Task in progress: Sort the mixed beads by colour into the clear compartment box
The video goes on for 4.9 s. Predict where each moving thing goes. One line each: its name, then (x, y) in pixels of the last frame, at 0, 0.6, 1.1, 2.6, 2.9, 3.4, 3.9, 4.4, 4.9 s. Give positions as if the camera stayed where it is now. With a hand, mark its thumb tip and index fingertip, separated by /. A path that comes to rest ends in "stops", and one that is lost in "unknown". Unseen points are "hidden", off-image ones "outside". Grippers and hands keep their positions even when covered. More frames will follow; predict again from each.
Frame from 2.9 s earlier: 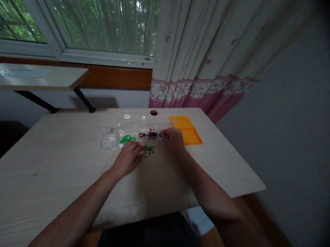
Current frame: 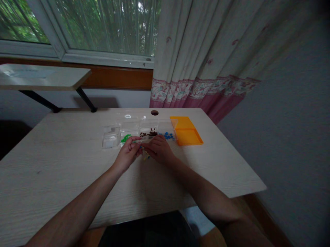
small blue bead: (141, 146) (156, 135) (164, 131) hidden hidden hidden hidden hidden hidden
left hand: (141, 143)/(141, 140) (139, 143)/(140, 141) (138, 142)/(137, 140) (141, 151)/(142, 146) (142, 151)/(141, 148) (142, 150)/(141, 151) (143, 146)/(142, 148) (142, 144)/(140, 141) (143, 145)/(142, 143)
right hand: (144, 149)/(141, 145) (156, 136)/(154, 136) (165, 130)/(165, 132) (164, 129)/(165, 133) (164, 130)/(164, 133) (163, 131)/(163, 134) (151, 142)/(149, 142) (145, 150)/(143, 146) (144, 151)/(143, 149)

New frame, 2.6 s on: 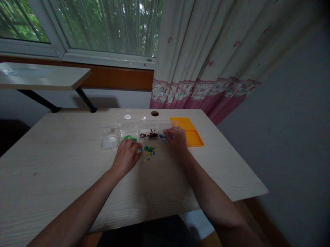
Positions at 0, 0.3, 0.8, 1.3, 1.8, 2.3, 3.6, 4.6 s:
small blue bead: hidden hidden hidden (143, 148) (142, 147) (142, 149) (166, 128) hidden
left hand: (141, 152)/(141, 147) (141, 152)/(141, 150) (142, 152)/(141, 153) (143, 148)/(142, 150) (142, 145)/(140, 142) (143, 147)/(142, 144) (140, 146)/(141, 144) (141, 152)/(146, 145)
right hand: (165, 131)/(165, 134) (164, 131)/(164, 134) (163, 132)/(163, 135) (151, 144)/(149, 144) (145, 151)/(143, 147) (144, 153)/(142, 151) (167, 129)/(167, 129) (167, 129)/(166, 131)

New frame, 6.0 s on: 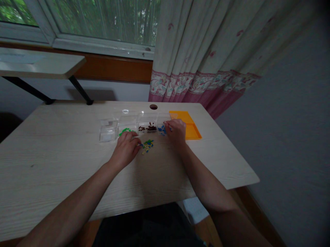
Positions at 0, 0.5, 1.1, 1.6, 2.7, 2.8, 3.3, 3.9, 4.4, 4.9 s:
small blue bead: hidden (142, 145) (141, 146) (141, 145) (143, 142) (143, 142) (144, 139) (163, 124) hidden hidden
left hand: (140, 146)/(140, 144) (139, 144)/(141, 143) (139, 144)/(140, 144) (139, 144)/(140, 143) (141, 141)/(141, 143) (141, 141)/(141, 143) (138, 138)/(140, 141) (137, 137)/(138, 139) (137, 137)/(137, 139) (138, 143)/(137, 139)
right hand: (165, 123)/(164, 125) (165, 123)/(164, 125) (163, 124)/(162, 126) (162, 125)/(161, 127) (144, 144)/(143, 143) (144, 144)/(144, 143) (146, 140)/(146, 140) (164, 124)/(164, 125) stops

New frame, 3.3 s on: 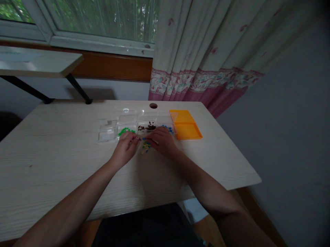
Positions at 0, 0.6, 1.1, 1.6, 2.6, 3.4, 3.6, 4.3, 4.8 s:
small blue bead: (144, 139) (163, 123) hidden hidden hidden hidden hidden hidden hidden
small blue bead: hidden hidden hidden hidden hidden (140, 140) (139, 140) (140, 143) (159, 124)
left hand: (137, 137)/(140, 140) (136, 137)/(137, 139) (136, 136)/(137, 139) (138, 143)/(137, 139) (140, 146)/(139, 145) (140, 140)/(139, 140) (139, 138)/(136, 135) stops
right hand: (146, 140)/(145, 139) (164, 123)/(164, 124) (165, 123)/(164, 124) (165, 123)/(165, 124) (164, 123)/(163, 125) (147, 140)/(144, 138) (144, 144)/(141, 141) (144, 144)/(140, 144) (163, 124)/(161, 125)

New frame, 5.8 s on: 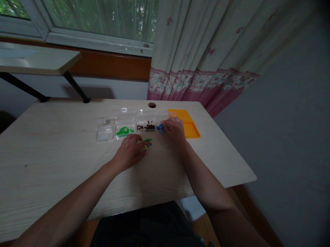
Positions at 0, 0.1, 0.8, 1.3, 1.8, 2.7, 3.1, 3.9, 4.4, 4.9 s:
left hand: (145, 151)/(149, 143) (145, 151)/(148, 144) (142, 146)/(145, 140) (143, 145)/(145, 142) (144, 146)/(145, 143) (143, 145)/(144, 140) (143, 144)/(143, 143) (142, 142)/(143, 141) (139, 138)/(139, 139) (138, 138)/(139, 140)
right hand: (162, 123)/(161, 124) (162, 123)/(161, 124) (162, 123)/(161, 125) (160, 124)/(160, 126) (159, 125)/(159, 128) (157, 126)/(157, 127) (157, 126)/(157, 127) (155, 128)/(155, 129) (144, 141)/(140, 136) (142, 140)/(141, 139)

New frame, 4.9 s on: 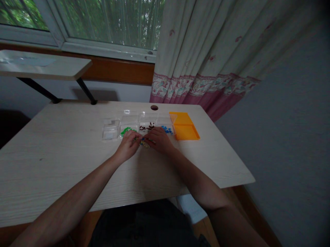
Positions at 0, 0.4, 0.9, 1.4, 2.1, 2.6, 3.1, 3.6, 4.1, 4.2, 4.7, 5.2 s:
small blue bead: (143, 138) (146, 136) (164, 126) hidden hidden hidden hidden hidden hidden hidden hidden hidden
small blue bead: hidden hidden hidden hidden hidden (143, 140) (141, 136) (142, 137) (153, 128) (158, 126) hidden hidden
left hand: (141, 138)/(141, 140) (138, 135)/(139, 136) (138, 137)/(140, 137) (138, 142)/(143, 140) (142, 145)/(141, 143) (142, 142)/(141, 141) (139, 136)/(138, 138) (140, 137)/(139, 139) (137, 136)/(138, 136) (136, 137)/(138, 136) (136, 139)/(139, 138) (137, 140)/(138, 139)
right hand: (144, 140)/(143, 139) (148, 137)/(146, 136) (164, 126)/(165, 128) (163, 125)/(163, 126) (159, 127)/(159, 129) (154, 130)/(154, 131) (144, 141)/(141, 137) (144, 140)/(141, 138) (156, 131)/(152, 130) (161, 127)/(158, 127) (165, 125)/(164, 127) (162, 126)/(160, 126)

